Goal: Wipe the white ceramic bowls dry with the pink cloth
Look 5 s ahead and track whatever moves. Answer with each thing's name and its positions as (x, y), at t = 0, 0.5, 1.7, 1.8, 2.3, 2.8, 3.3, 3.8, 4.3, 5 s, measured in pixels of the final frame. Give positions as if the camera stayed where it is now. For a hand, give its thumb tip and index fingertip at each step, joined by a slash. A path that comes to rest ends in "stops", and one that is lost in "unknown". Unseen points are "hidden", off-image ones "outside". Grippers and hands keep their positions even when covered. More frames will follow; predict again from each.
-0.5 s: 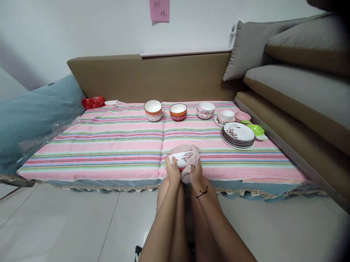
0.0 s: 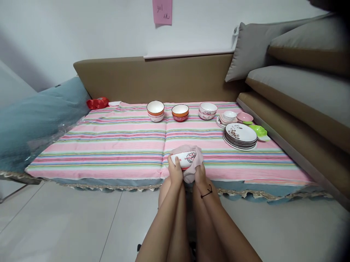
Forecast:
pale pink cloth: (195, 157) (187, 153) (191, 151) (191, 151) (188, 152) (189, 152) stops
left hand: (176, 157)/(174, 154) (180, 158)/(177, 153) (184, 159)/(178, 153) (183, 159)/(177, 153) (183, 159)/(177, 153) (180, 158)/(176, 153) (180, 158)/(175, 152) (181, 158)/(175, 152) (183, 159)/(175, 152) (185, 161)/(176, 153)
right hand: (196, 160)/(196, 150) (192, 165)/(187, 157) (199, 159)/(197, 152) (199, 159)/(197, 151) (194, 161)/(193, 152) (190, 163)/(188, 153) (188, 164)/(184, 156) (185, 164)/(183, 155) (185, 165)/(183, 156) (191, 164)/(187, 158)

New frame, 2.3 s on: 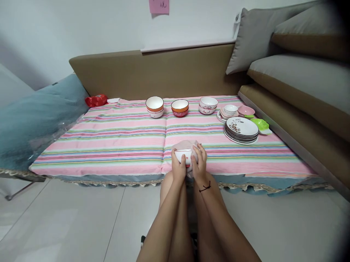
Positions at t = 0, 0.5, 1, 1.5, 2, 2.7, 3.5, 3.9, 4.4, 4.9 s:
left hand: (183, 154)/(177, 148) (180, 153)/(176, 148) (180, 153)/(175, 148) (181, 153)/(174, 147) (183, 154)/(174, 147) (185, 156)/(176, 148) (179, 153)/(174, 147) (178, 153)/(175, 147) (176, 152)/(174, 147) (174, 153)/(171, 147)
right hand: (194, 156)/(193, 147) (190, 158)/(188, 148) (188, 159)/(184, 151) (185, 159)/(183, 150) (185, 160)/(183, 151) (191, 159)/(186, 153) (189, 158)/(187, 148) (198, 154)/(198, 143) (190, 157)/(189, 146) (184, 160)/(180, 152)

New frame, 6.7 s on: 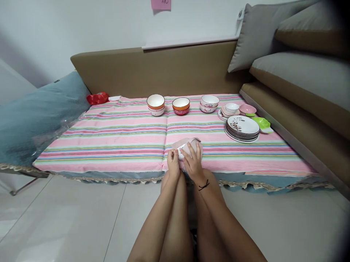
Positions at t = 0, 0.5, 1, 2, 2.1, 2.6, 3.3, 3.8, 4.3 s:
left hand: (176, 149)/(177, 154) (177, 150)/(178, 154) (178, 151)/(179, 153) (177, 150)/(178, 153) (178, 150)/(178, 153) (178, 150)/(179, 153) (169, 150)/(172, 148) (177, 150)/(177, 153) (182, 152)/(181, 154)
right hand: (184, 158)/(180, 149) (189, 158)/(188, 150) (196, 153)/(196, 142) (183, 158)/(178, 151) (184, 157)/(180, 149) (188, 155)/(190, 144) (192, 152)/(192, 142) (195, 152)/(194, 142) (188, 156)/(187, 146)

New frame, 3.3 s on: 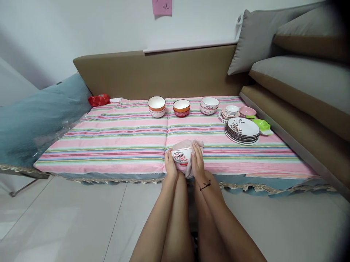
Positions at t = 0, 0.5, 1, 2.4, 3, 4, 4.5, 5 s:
left hand: (170, 151)/(172, 149) (178, 151)/(177, 154) (183, 153)/(181, 156) (179, 154)/(176, 153) (176, 155)/(176, 156) (174, 152)/(175, 155) (169, 151)/(171, 152) (176, 152)/(175, 155)
right hand: (193, 154)/(192, 144) (196, 154)/(195, 143) (188, 157)/(188, 147) (183, 160)/(184, 150) (193, 152)/(194, 144) (184, 159)/(182, 150) (192, 154)/(194, 145) (184, 160)/(181, 151)

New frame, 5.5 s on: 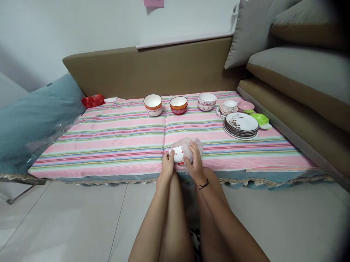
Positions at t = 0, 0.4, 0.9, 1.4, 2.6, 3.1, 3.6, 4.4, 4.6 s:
right hand: (185, 157)/(189, 145) (192, 155)/(188, 146) (189, 155)/(187, 146) (182, 161)/(178, 154) (190, 157)/(189, 146) (194, 155)/(192, 145) (193, 156)/(188, 148) (198, 153)/(192, 148) (191, 158)/(185, 153)

